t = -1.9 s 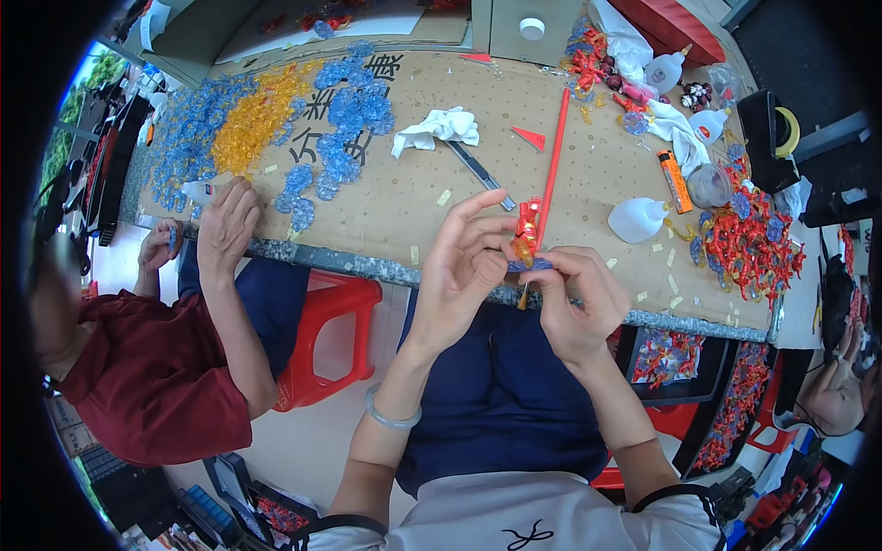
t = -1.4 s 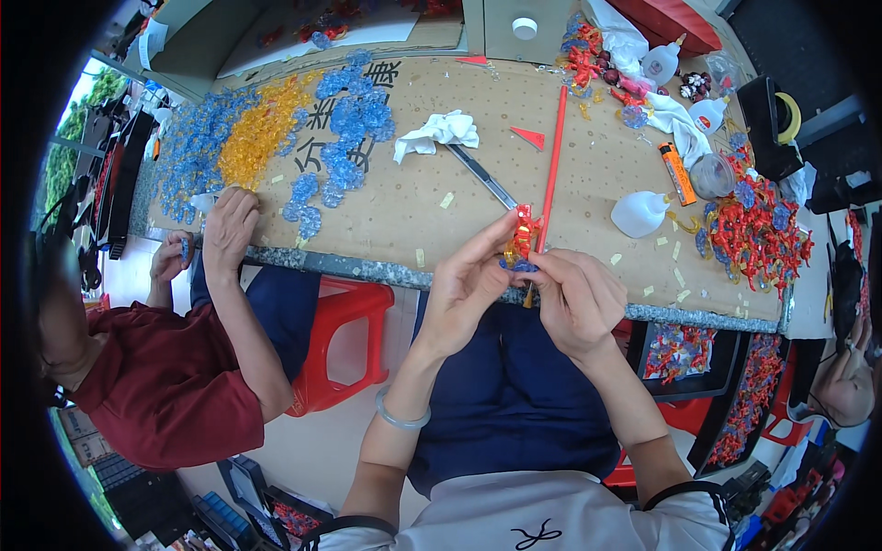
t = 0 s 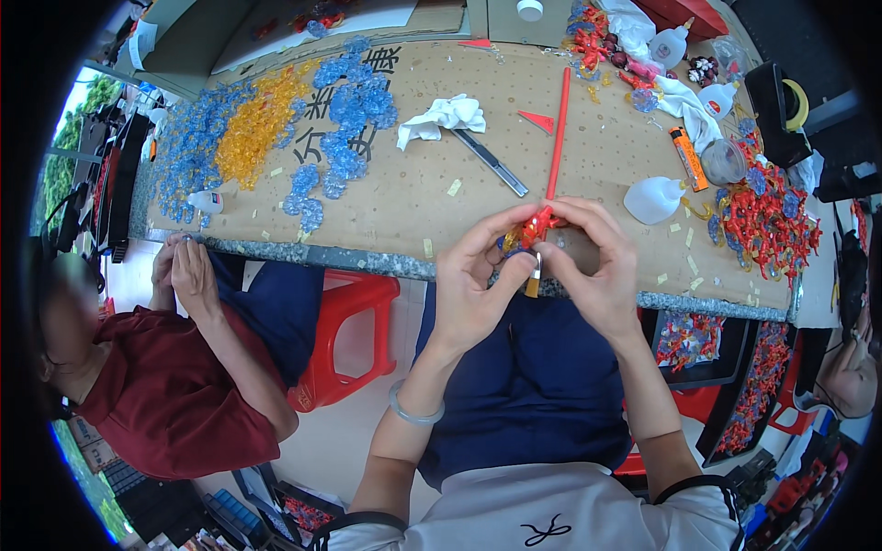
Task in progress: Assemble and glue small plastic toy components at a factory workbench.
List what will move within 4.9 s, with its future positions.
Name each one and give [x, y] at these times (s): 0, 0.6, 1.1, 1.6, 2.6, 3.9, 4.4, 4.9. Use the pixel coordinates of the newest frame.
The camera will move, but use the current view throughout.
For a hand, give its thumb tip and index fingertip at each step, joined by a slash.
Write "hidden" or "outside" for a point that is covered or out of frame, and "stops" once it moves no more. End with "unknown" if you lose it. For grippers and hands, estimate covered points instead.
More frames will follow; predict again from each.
left hand: [529, 255]/[526, 204] [506, 243]/[500, 198] [523, 260]/[512, 209] [525, 250]/[530, 204] [522, 239]/[522, 212] [522, 257]/[517, 207] [522, 257]/[513, 221] [517, 242]/[513, 217]
right hand: [548, 246]/[554, 204] [555, 231]/[542, 208] [548, 238]/[539, 222] [560, 231]/[555, 207] [547, 252]/[542, 190] [545, 240]/[539, 217] [546, 240]/[543, 228] [644, 221]/[685, 197]

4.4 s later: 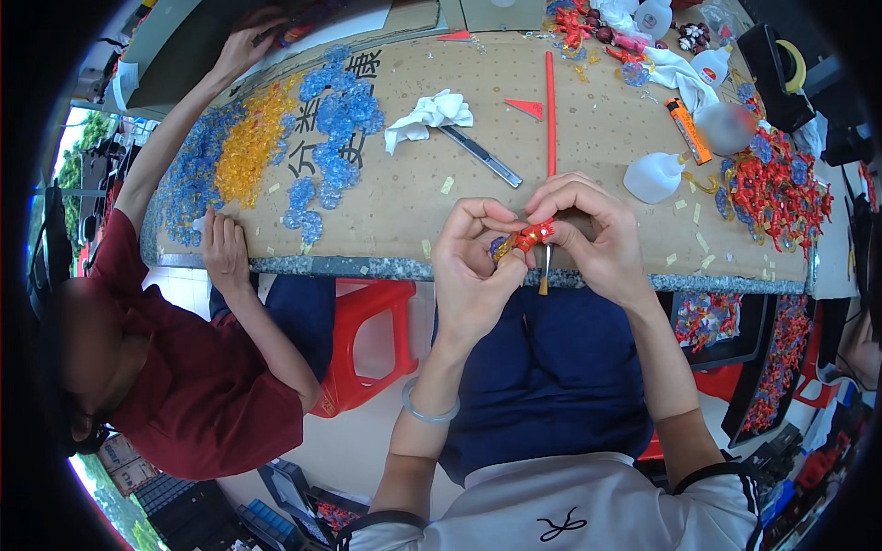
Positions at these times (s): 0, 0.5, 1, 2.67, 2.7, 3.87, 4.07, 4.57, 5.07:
red toy figure with amber swirl and blue base: [524, 240] [512, 226] [505, 222] [507, 216] [507, 216] [507, 216] [506, 217] [511, 225] [555, 272]
white glue bottle with yellow nozzle: [653, 178] [653, 178] [620, 227] [592, 254] [591, 254] [593, 254] [598, 256] [633, 178] [631, 181]
left hand: [522, 250]/[508, 213] [515, 235]/[507, 210] [510, 233]/[512, 213] [503, 227]/[507, 202] [504, 226]/[508, 202] [505, 226]/[511, 203] [502, 228]/[503, 199] [509, 238]/[487, 194] [548, 288]/[537, 212]
right hand: [545, 230]/[540, 218] [646, 201]/[686, 172] [600, 238]/[631, 189] [578, 265]/[598, 226] [579, 265]/[598, 226] [580, 267]/[599, 226] [583, 267]/[605, 223] [616, 188]/[644, 145] [580, 265]/[574, 244]

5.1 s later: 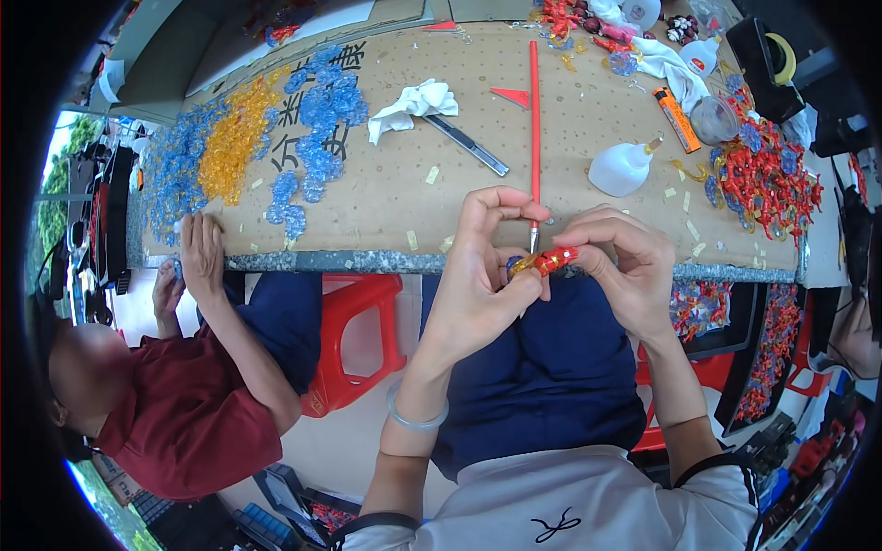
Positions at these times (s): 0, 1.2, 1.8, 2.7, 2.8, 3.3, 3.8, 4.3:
red toy figure with amber swirl and blue base: [543, 262] [549, 213] [548, 216] [538, 217] [539, 217] [539, 219] [534, 229] [535, 228]
left hand: [536, 278]/[524, 202] [528, 216]/[530, 205] [527, 219]/[527, 210] [513, 221]/[518, 208] [511, 221]/[517, 208] stops
right hand: [569, 255]/[562, 233] [572, 222]/[572, 215] [568, 227]/[573, 219] [559, 232]/[563, 222] [560, 233]/[563, 222] [557, 237]/[563, 223] [551, 247]/[559, 237] [557, 244]/[561, 233]

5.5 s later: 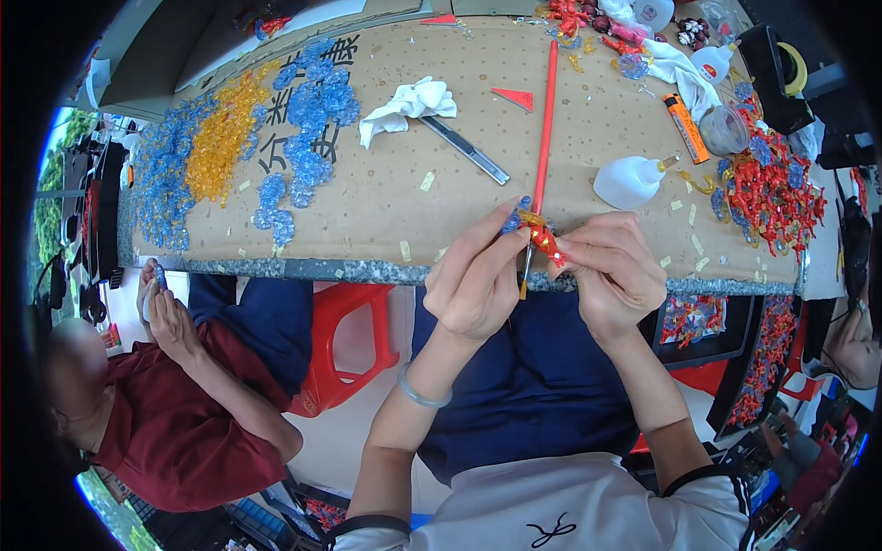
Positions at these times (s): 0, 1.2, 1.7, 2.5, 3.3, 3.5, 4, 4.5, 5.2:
red toy figure with amber swirl and blue base: [536, 231] [534, 231] [535, 231] [534, 232] [534, 241] [545, 286] [677, 343] hidden hidden
left hand: [504, 229]/[517, 226] [502, 229]/[517, 225] [508, 229]/[516, 227] [500, 230]/[514, 226] [524, 268]/[471, 217] [517, 321]/[483, 259] [516, 357]/[499, 307] [463, 295]/[437, 248] outside
right hand: [563, 252]/[564, 242] [562, 251]/[565, 244] [561, 250]/[562, 243] [560, 251]/[561, 244] [557, 261]/[575, 242] [576, 287]/[580, 273] [691, 336]/[692, 337] [734, 291]/[736, 291] [530, 297]/[524, 275]

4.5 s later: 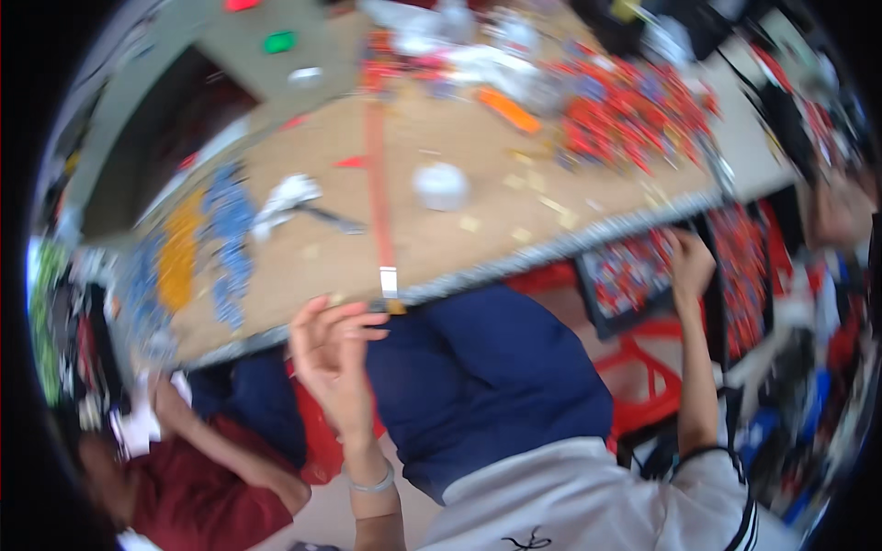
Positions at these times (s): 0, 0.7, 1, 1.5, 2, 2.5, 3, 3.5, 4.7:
red toy figure with amber swirl and blue base: hidden hidden hidden hidden hidden hidden [347, 300] [398, 336] [430, 348]
left hand: [355, 318]/[331, 289] [247, 69]/[236, 61] [241, 77]/[230, 66] [209, 98]/[198, 101] [183, 80]/[180, 87] [179, 91]/[177, 88] [335, 303]/[336, 292] [407, 359]/[381, 317] [434, 360]/[392, 320]
right hand: [671, 235]/[675, 235] [470, 314]/[458, 296] [470, 314]/[455, 288] [466, 312]/[451, 287] [470, 308]/[457, 283] [456, 292]/[438, 286] [456, 369]/[442, 352] [412, 358]/[410, 316] [421, 325]/[419, 324]

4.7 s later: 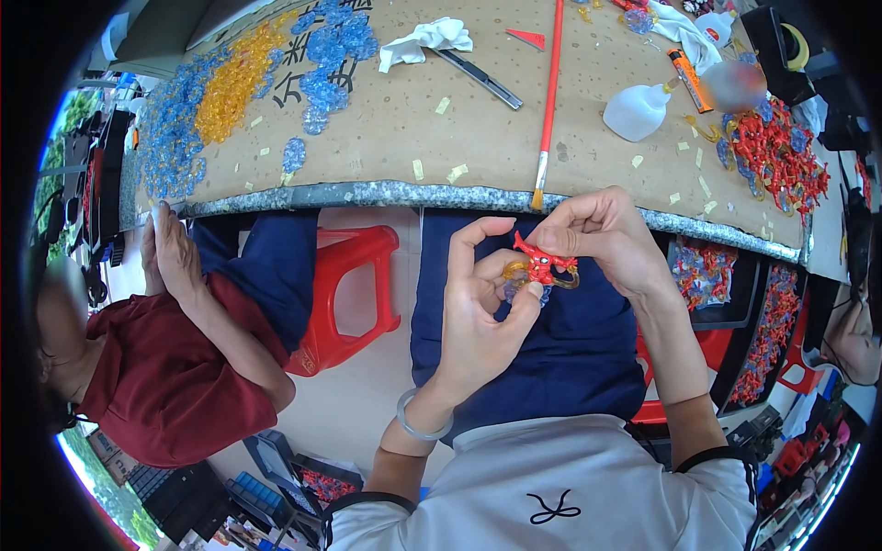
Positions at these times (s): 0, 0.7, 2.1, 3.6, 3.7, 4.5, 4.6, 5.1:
white glue bottle with yellow nozzle: [635, 112] [635, 112] [596, 181] [594, 186] [594, 186] [595, 186] [597, 186] [656, 110]
red toy figure with amber swirl and blue base: [539, 269] [528, 264] [502, 147] [502, 148] [502, 148] [501, 145] [501, 145] [475, 143]
left hand: [536, 284]/[506, 222] [524, 284]/[518, 233] [515, 162]/[490, 118] [512, 166]/[487, 119] [512, 166]/[487, 119] [512, 166]/[487, 118] [512, 166]/[488, 119] [475, 168]/[436, 101]
right hand: [540, 239]/[532, 238] [567, 211]/[558, 204] [571, 195]/[597, 152] [571, 200]/[596, 159] [571, 201]/[596, 159] [574, 203]/[598, 160] [574, 203]/[599, 159] [643, 117]/[658, 87]

